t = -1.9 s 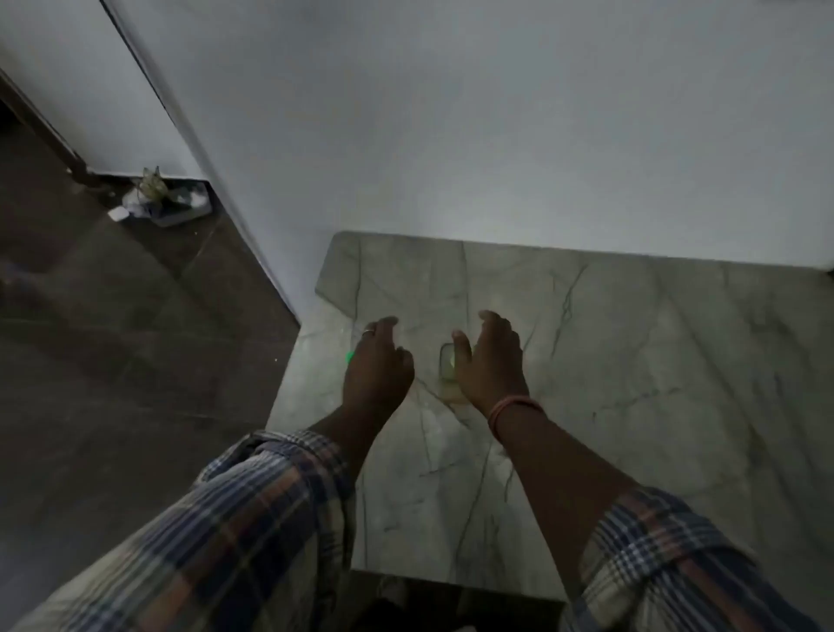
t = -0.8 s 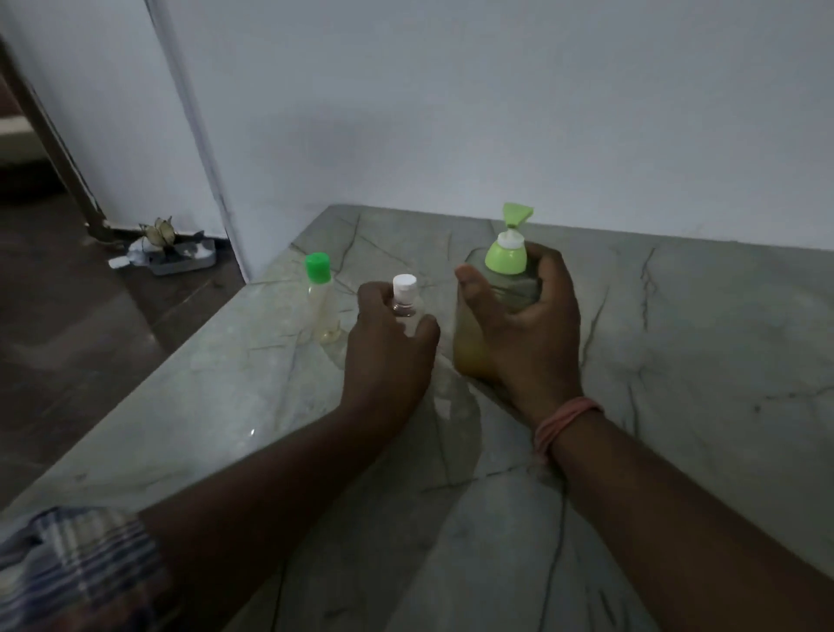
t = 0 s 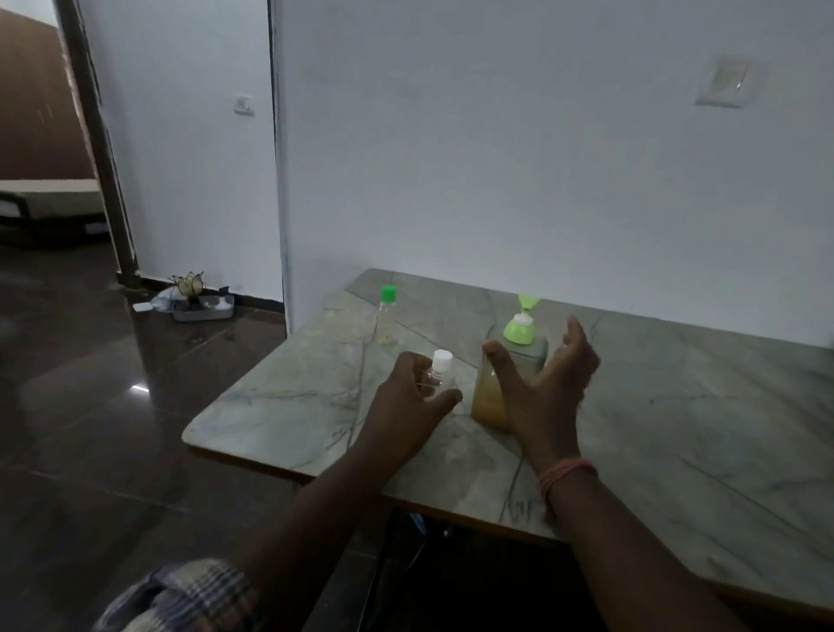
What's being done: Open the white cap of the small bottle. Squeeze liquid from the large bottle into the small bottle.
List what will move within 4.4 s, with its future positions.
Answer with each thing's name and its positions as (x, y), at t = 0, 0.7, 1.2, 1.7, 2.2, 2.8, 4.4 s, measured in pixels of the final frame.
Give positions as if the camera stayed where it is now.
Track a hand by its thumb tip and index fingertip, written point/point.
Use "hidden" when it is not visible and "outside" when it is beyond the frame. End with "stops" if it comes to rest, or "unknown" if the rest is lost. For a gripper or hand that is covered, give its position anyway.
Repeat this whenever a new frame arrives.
small clear bottle: (438, 384) (412, 380) (399, 377) (395, 368) (388, 367) (406, 366) (487, 338)
white bottle cap: (443, 360) (424, 353) (409, 351) (410, 296) (406, 360) hidden (420, 347)
left hand: (462, 393)/(434, 363) (427, 376)/(427, 358) (412, 372)/(411, 347) (411, 372)/(401, 345) (401, 373)/(389, 346) (425, 369)/(410, 347) (517, 345)/(496, 316)
right hand: (492, 344)/(565, 320) (437, 362)/(400, 351) (404, 361)/(384, 353) (405, 296)/(393, 283) (404, 358)/(404, 353) (497, 184)/(495, 219) (499, 297)/(486, 314)

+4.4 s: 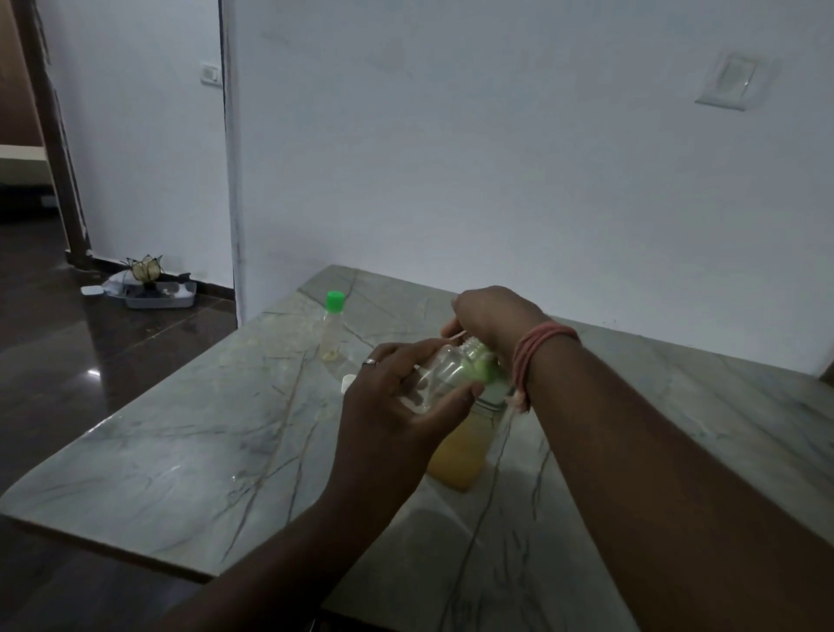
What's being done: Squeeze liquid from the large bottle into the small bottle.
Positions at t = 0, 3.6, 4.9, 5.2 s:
small clear bottle: (439, 375) (423, 355) stops
left hand: (476, 389)/(453, 346) (374, 336)/(422, 360) (387, 339)/(415, 390) (389, 339)/(419, 387)
right hand: (463, 315)/(448, 335) (455, 297)/(451, 313) (453, 289)/(446, 310) (445, 275)/(440, 314)

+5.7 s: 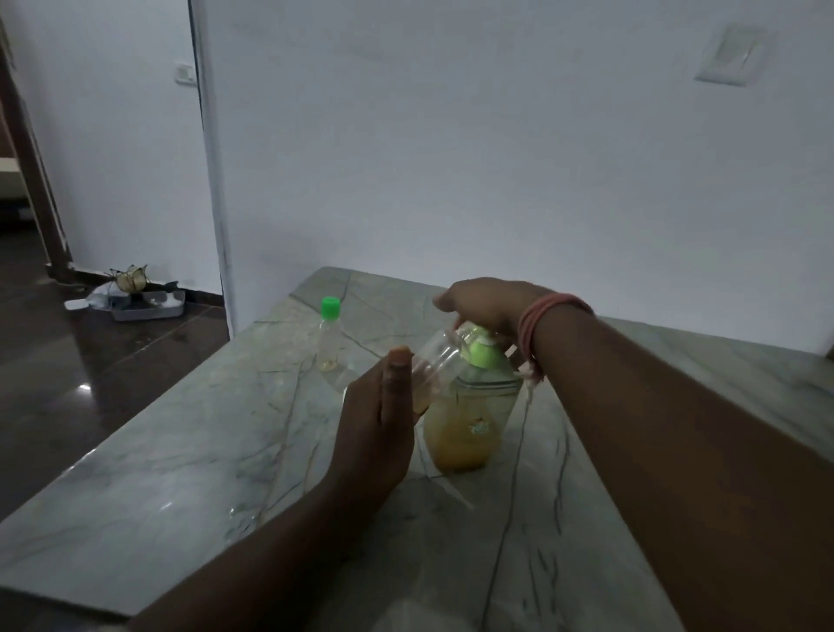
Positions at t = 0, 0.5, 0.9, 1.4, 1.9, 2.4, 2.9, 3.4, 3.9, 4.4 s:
right hand: (440, 296)/(446, 313) (441, 300)/(446, 320) (431, 303)/(441, 317) (433, 274)/(434, 333) (447, 287)/(449, 305) (430, 291)/(442, 306) (435, 283)/(445, 311) (439, 295)/(445, 315) (433, 293)/(450, 314) (441, 288)/(446, 310)

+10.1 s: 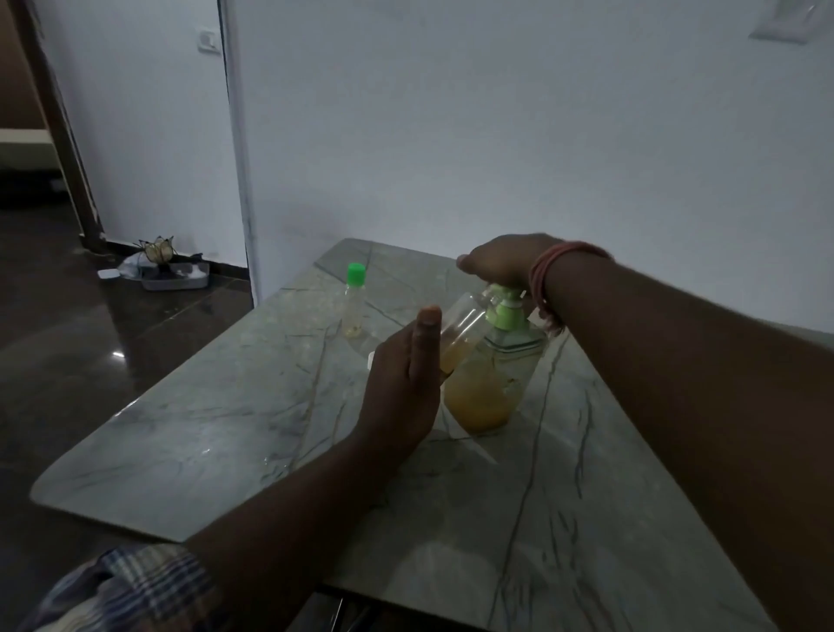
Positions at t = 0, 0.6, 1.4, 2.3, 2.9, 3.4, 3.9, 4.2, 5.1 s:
right hand: (464, 251)/(476, 271) (467, 242)/(476, 272) (465, 253)/(478, 277) (465, 248)/(482, 271) (471, 254)/(477, 281) (463, 234)/(479, 263) (476, 250)/(477, 277) (462, 244)/(478, 265) (473, 249)/(483, 268)

